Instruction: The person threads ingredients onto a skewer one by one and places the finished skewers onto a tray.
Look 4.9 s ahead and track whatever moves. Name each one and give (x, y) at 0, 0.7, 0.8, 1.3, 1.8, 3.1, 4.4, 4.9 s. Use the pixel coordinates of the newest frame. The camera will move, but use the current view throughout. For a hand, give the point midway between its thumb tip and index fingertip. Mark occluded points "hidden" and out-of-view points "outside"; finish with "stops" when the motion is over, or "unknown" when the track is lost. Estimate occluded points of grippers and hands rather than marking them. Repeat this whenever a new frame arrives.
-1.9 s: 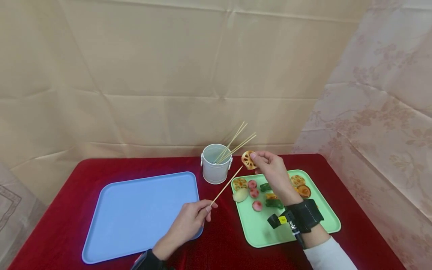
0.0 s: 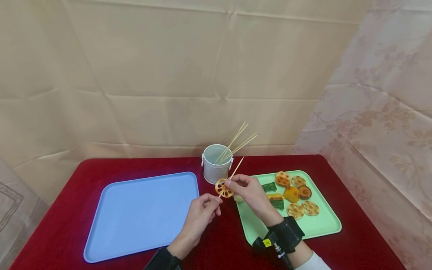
bamboo skewer: (221, 195) (220, 194) (219, 194) (213, 191) (212, 192) (214, 193) (217, 197) (218, 198)
lotus root slice: (224, 187) (221, 192) (221, 192) (213, 190) (212, 192) (214, 193) (217, 198) (217, 199)
pale eggplant wedge: (238, 198) (238, 198) (238, 198) (238, 198) (240, 196) (242, 170) (238, 154) (235, 164)
left hand: (221, 202) (219, 203) (219, 203) (212, 201) (211, 201) (213, 204) (215, 209) (215, 210)
right hand: (227, 182) (224, 187) (223, 187) (240, 182) (240, 193) (243, 168) (240, 153) (236, 162)

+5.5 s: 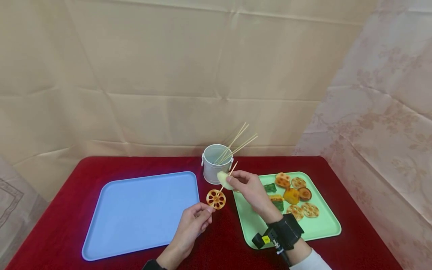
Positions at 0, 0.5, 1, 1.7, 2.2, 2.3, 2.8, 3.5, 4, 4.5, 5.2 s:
bamboo skewer: (217, 197) (217, 198) (214, 197) (210, 193) (209, 193) (208, 193) (208, 192) (208, 193) (210, 195) (211, 195) (213, 198)
lotus root slice: (216, 200) (215, 199) (213, 198) (209, 194) (207, 194) (207, 194) (207, 194) (207, 194) (208, 196) (209, 197) (212, 200)
pale eggplant wedge: (225, 180) (222, 184) (222, 184) (217, 178) (215, 179) (215, 179) (215, 179) (216, 179) (217, 181) (218, 183) (221, 185)
lotus root slice: (240, 185) (240, 185) (240, 185) (240, 185) (239, 185) (238, 185) (240, 185) (241, 184) (240, 180) (241, 171) (241, 157)
left hand: (214, 210) (214, 210) (211, 209) (208, 204) (206, 205) (206, 205) (206, 204) (206, 205) (207, 206) (208, 208) (210, 210)
right hand: (227, 177) (224, 181) (240, 171) (241, 181) (239, 185) (239, 184) (240, 186) (240, 183) (240, 177) (243, 168) (244, 153)

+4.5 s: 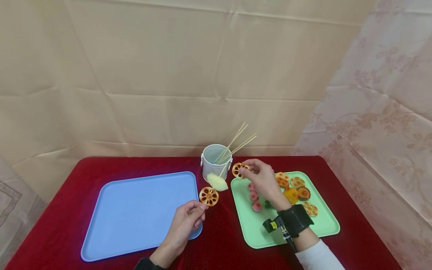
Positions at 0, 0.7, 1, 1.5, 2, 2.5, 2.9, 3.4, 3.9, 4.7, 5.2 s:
bamboo skewer: (210, 195) (213, 198) (214, 199) (214, 199) (213, 199) (213, 199) (214, 199) (214, 200) (213, 201) (202, 194) (168, 188)
lotus root slice: (209, 197) (211, 199) (212, 200) (212, 200) (213, 200) (213, 199) (213, 200) (213, 201) (212, 202) (201, 195) (168, 188)
pale eggplant wedge: (217, 182) (221, 185) (222, 186) (222, 186) (222, 185) (222, 185) (222, 186) (222, 187) (221, 188) (210, 180) (174, 172)
lotus root slice: (240, 170) (240, 156) (240, 155) (238, 159) (233, 166) (230, 171) (230, 171) (229, 174) (227, 176) (218, 169) (180, 158)
left hand: (207, 207) (209, 210) (210, 211) (210, 211) (210, 210) (210, 210) (211, 211) (211, 212) (211, 214) (200, 207) (169, 199)
right hand: (242, 167) (243, 153) (243, 151) (241, 155) (237, 162) (235, 166) (235, 167) (234, 170) (233, 171) (239, 165) (242, 167)

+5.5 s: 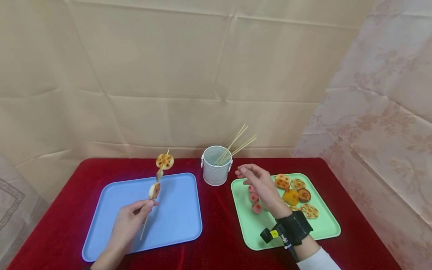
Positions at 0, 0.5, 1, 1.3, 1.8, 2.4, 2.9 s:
bamboo skewer: (155, 192) (132, 202) (113, 214) (111, 215) stops
lotus root slice: (155, 191) (131, 201) (114, 211) (111, 212) stops
pale eggplant wedge: (160, 175) (135, 185) (117, 197) stops
lotus root slice: (165, 161) (137, 172) (119, 187) stops
left hand: (156, 201) (132, 215) (115, 226) (111, 229) (110, 219) (170, 180) (188, 183)
right hand: (241, 169) (240, 172) (237, 172) (237, 173) (238, 173) (247, 163) (247, 147)

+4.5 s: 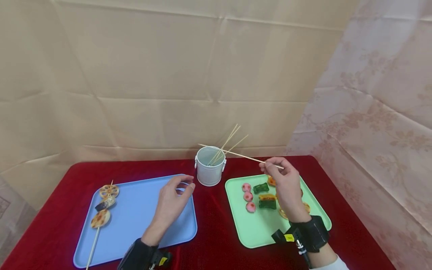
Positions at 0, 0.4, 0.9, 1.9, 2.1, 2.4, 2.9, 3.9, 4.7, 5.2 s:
bamboo skewer: (242, 156) (205, 166) (190, 175) (190, 180) (190, 181) (191, 183) (190, 185) (200, 190) (206, 200) (208, 205)
pink meatball: (250, 207) (250, 207) (250, 207) (250, 207) (250, 207) (250, 207) (251, 206) (245, 186) (234, 180) (234, 172)
left hand: (194, 181) (204, 179) (209, 184) (196, 187) (196, 188) (195, 189) (194, 190) (203, 196) (207, 208) (209, 213)
right hand: (267, 162) (237, 184) (224, 192) (251, 193) (251, 200) (250, 205) (251, 205) (242, 188) (233, 176) (235, 168)

